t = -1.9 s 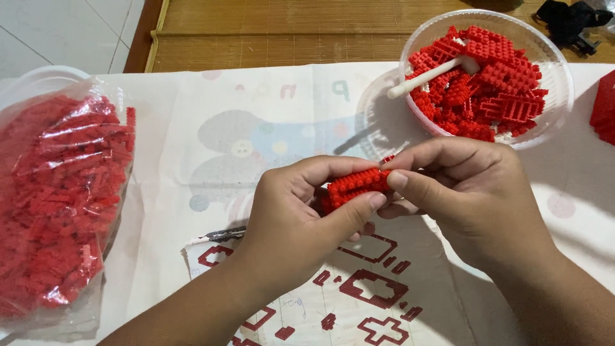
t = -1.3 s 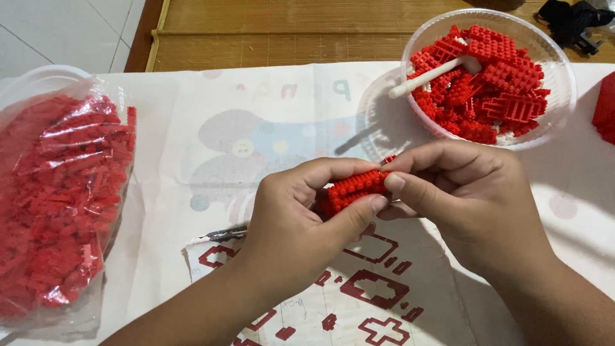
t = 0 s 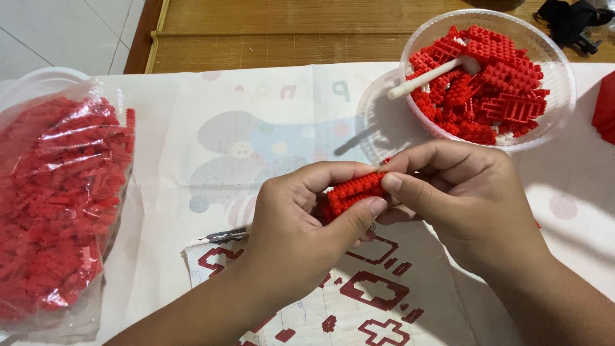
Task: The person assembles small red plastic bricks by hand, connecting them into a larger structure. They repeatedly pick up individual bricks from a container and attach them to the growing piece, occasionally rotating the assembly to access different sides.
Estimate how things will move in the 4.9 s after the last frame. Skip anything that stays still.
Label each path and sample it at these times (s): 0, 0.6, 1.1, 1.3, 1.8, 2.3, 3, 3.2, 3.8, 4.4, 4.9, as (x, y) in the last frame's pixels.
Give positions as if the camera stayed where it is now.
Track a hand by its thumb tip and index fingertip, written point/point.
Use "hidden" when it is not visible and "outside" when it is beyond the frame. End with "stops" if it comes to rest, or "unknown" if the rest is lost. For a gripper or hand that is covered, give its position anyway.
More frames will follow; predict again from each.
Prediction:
red brick assembly: (355, 194) (361, 198) (357, 201) (355, 202) (358, 191) (373, 183) (368, 171) (361, 164) (358, 153) (348, 164) (349, 162)
red brick assembly: hidden hidden hidden hidden (506, 210) (506, 210) (450, 198) (446, 185) (429, 185) (419, 179) (432, 168)
left hand: (383, 202)/(384, 174) (382, 215)/(384, 157) (389, 219)/(386, 168) (390, 219)/(387, 169) (342, 166)/(382, 162) (385, 215)/(389, 155) (350, 166)/(374, 136) (344, 156)/(366, 126) (348, 159)/(341, 123) (353, 171)/(353, 129) (352, 172)/(351, 127)
right hand: (387, 182)/(384, 175) (423, 187)/(390, 164) (430, 175)/(397, 169) (416, 179)/(395, 175) outside (521, 208)/(577, 231) (456, 229)/(420, 186) (448, 217)/(419, 164) (444, 198)/(419, 178) (460, 183)/(400, 163) (442, 173)/(444, 156)

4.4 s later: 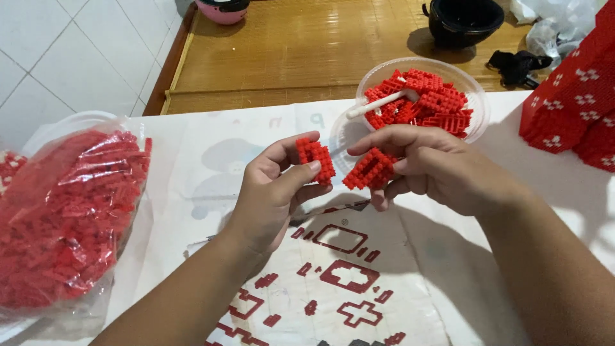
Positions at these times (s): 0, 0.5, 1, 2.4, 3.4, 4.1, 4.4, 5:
red brick assembly: (315, 161) (315, 158) (323, 164) (331, 170) (310, 169) (304, 171) stops
red brick assembly: (371, 170) (378, 160) (365, 159) (373, 163) (360, 172) (367, 165) stops
left hand: (317, 163)/(319, 137) (316, 162)/(316, 134) (325, 170)/(329, 139) (342, 198)/(334, 137) (334, 191)/(328, 151) (333, 193)/(325, 155) stops
right hand: (397, 167)/(353, 156) (382, 159)/(382, 147) (375, 164)/(392, 140) (387, 163)/(372, 136) (370, 168)/(360, 144) (376, 165)/(366, 138) stops

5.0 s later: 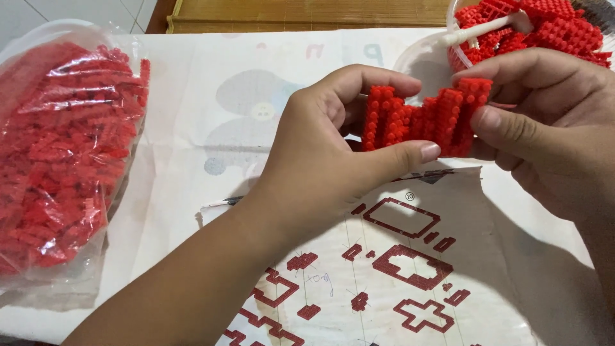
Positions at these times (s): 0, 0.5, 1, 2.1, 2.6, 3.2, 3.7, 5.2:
red brick assembly: (456, 118) (455, 118) (446, 120) (445, 121) (444, 121) (444, 119) (445, 118) (445, 109)
left hand: (436, 154)/(420, 95) (438, 159)/(420, 98) (323, 41)/(420, 95) (271, 44)/(421, 93) (279, 40)/(419, 95) (333, 40)/(417, 100) (373, 111)/(401, 127) (371, 104)/(396, 108)
right hand: (478, 117)/(464, 78) (477, 118)/(463, 79) (471, 113)/(455, 82) (530, 54)/(453, 86) (579, 24)/(452, 80) (547, 33)/(455, 84) (477, 107)/(442, 96) (472, 109)/(441, 88)

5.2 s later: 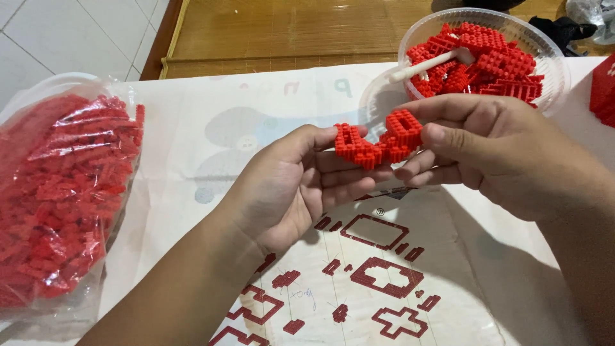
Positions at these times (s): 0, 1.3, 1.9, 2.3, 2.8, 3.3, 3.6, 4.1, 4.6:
red brick assembly: (357, 146) (334, 124) (348, 152) (360, 170) (359, 173) (359, 173) (361, 171) (361, 163) (355, 147)
red brick assembly: (401, 136) (496, 192) (489, 193) stops
left hand: (335, 136)/(359, 137) (315, 109)/(339, 93) (338, 143)/(361, 133) (357, 156)/(373, 148) (362, 151)/(377, 148) (362, 150)/(378, 149) (347, 132)/(377, 147) (351, 147)/(375, 137) (339, 126)/(361, 117)
right hand: (424, 134)/(399, 117) (470, 193)/(488, 173) (441, 111)/(442, 118) (496, 84)/(487, 72) (496, 104)/(447, 99) (504, 98)/(465, 78) (468, 102)/(469, 94) (481, 89)/(485, 83) (522, 71)/(513, 49)

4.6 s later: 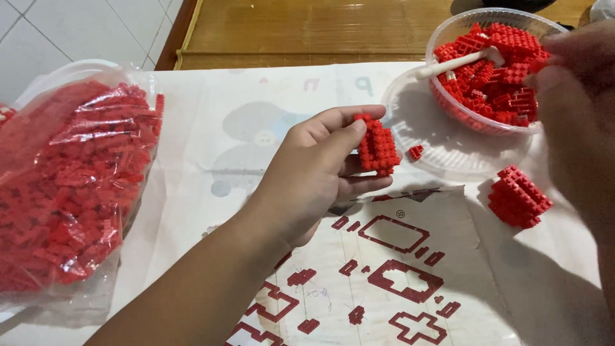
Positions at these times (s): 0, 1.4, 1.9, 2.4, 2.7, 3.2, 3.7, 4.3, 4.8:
red brick assembly: (377, 146) (362, 133) (365, 134) (384, 162) (386, 160) (386, 159) (387, 161) (392, 163) (395, 166)
small red brick: (538, 65) (414, 289) (427, 249) (440, 208) (435, 181) (440, 165) (446, 161) (449, 149) (463, 118)
left hand: (362, 124)/(384, 115) (339, 110)/(366, 107) (348, 122)/(374, 113) (376, 146)/(387, 142) (375, 160)/(389, 138) (376, 162)/(393, 139) (375, 158)/(397, 142) (379, 165)/(405, 142) (395, 167)/(406, 144)
right hand: (556, 74)/(547, 51) (419, 303)/(389, 288) unknown

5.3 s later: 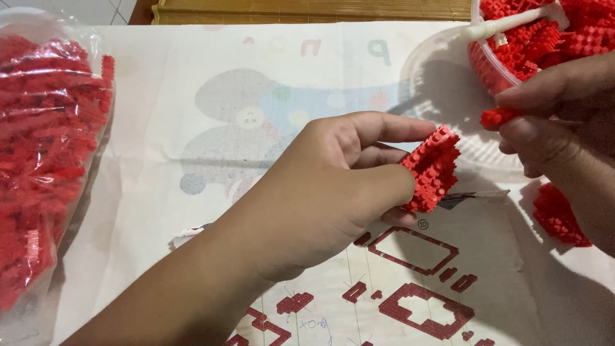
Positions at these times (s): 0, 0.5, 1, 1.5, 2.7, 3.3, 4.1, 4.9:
red brick assembly: (430, 170) (426, 157) (431, 170) (429, 175) (428, 158) (427, 160) (426, 177) (389, 104)
small red brick: (498, 117) (495, 123) (441, 177) (433, 182) hidden hidden hidden hidden
left hand: (420, 181)/(446, 141) (413, 160)/(440, 121) (442, 167)/(443, 133) (428, 180)/(453, 148) (447, 185)/(449, 128) (443, 189)/(449, 132) (434, 155)/(441, 153) (384, 92)/(383, 69)
right hand: (511, 120)/(512, 97) (505, 124)/(509, 104) (455, 176)/(448, 153) (446, 176)/(432, 163) (437, 174)/(433, 158) (440, 172)/(443, 152) (455, 173)/(438, 143) (539, 94)/(510, 90)

